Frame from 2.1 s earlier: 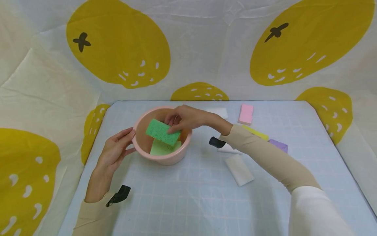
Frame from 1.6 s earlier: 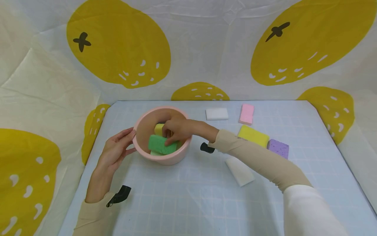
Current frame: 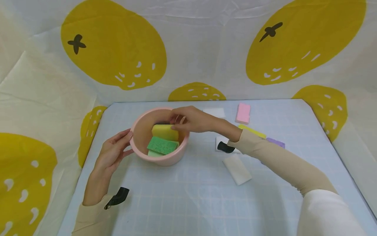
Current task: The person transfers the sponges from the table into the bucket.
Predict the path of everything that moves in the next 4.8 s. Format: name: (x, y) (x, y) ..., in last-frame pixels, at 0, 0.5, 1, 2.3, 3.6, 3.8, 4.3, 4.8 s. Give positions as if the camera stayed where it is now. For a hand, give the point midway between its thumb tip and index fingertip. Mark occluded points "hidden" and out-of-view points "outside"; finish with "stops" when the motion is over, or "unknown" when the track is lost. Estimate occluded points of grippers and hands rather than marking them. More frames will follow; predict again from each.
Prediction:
white sponge: (227, 145) (227, 145) (227, 145) (227, 145) (224, 140) (221, 138) (213, 135) (200, 129)
right hand: (169, 126) (183, 123) (200, 124) (222, 140) (221, 133) (219, 131) (212, 126) (201, 118)

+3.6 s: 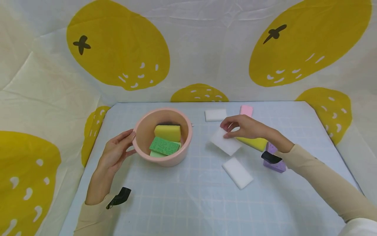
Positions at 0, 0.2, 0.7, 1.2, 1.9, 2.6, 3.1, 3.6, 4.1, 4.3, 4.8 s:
white sponge: (226, 142) (223, 140) (216, 136) (203, 130) (183, 121) (170, 124) (169, 132) stops
right hand: (223, 135) (222, 132) (215, 127) (204, 119) (185, 111) (168, 115) (161, 124) (159, 126) (162, 125) (167, 125) (179, 122)

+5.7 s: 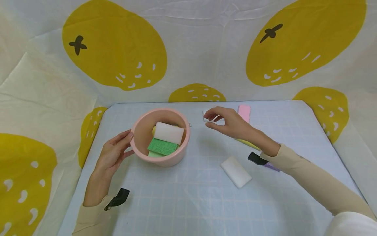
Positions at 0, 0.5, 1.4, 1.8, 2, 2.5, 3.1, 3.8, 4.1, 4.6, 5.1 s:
white sponge: (236, 172) (236, 172) (236, 172) (236, 172) (235, 172) (235, 173) (232, 169) (222, 160) (215, 152) (205, 138) (188, 131)
right hand: (205, 123) (218, 131) (231, 152) (232, 161) (232, 164) (232, 163) (230, 158) (221, 148) (214, 140) (205, 125) (189, 116)

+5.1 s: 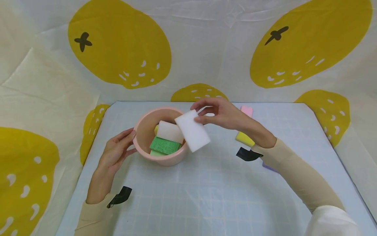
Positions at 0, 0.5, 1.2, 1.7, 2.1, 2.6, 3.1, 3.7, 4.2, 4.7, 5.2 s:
white sponge: (193, 130) (177, 126) (163, 136) (161, 143) stops
right hand: (194, 116) (177, 112) (160, 123) (153, 134) (151, 138) (155, 134) (163, 125) (180, 114) (193, 109) (203, 109) (207, 108)

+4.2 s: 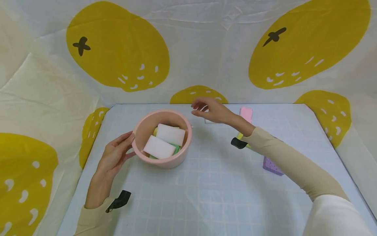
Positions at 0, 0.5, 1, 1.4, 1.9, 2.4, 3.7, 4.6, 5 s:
white sponge: (210, 120) (210, 120) (210, 120) (210, 120) (213, 116) (215, 118) (216, 119) (211, 111) (206, 108)
right hand: (192, 111) (202, 111) (206, 110) (208, 111) (209, 115) (211, 115) (214, 114) (213, 106) (207, 103)

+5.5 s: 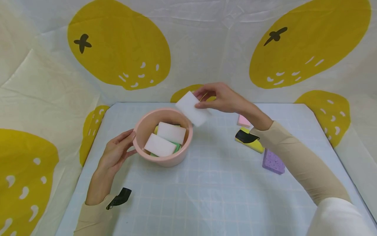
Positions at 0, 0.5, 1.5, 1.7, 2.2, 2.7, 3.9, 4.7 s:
white sponge: (193, 109) (175, 118) (161, 143) stops
right hand: (195, 102) (177, 112) (159, 137) (158, 138) (162, 132) (175, 122) (217, 108) (236, 106)

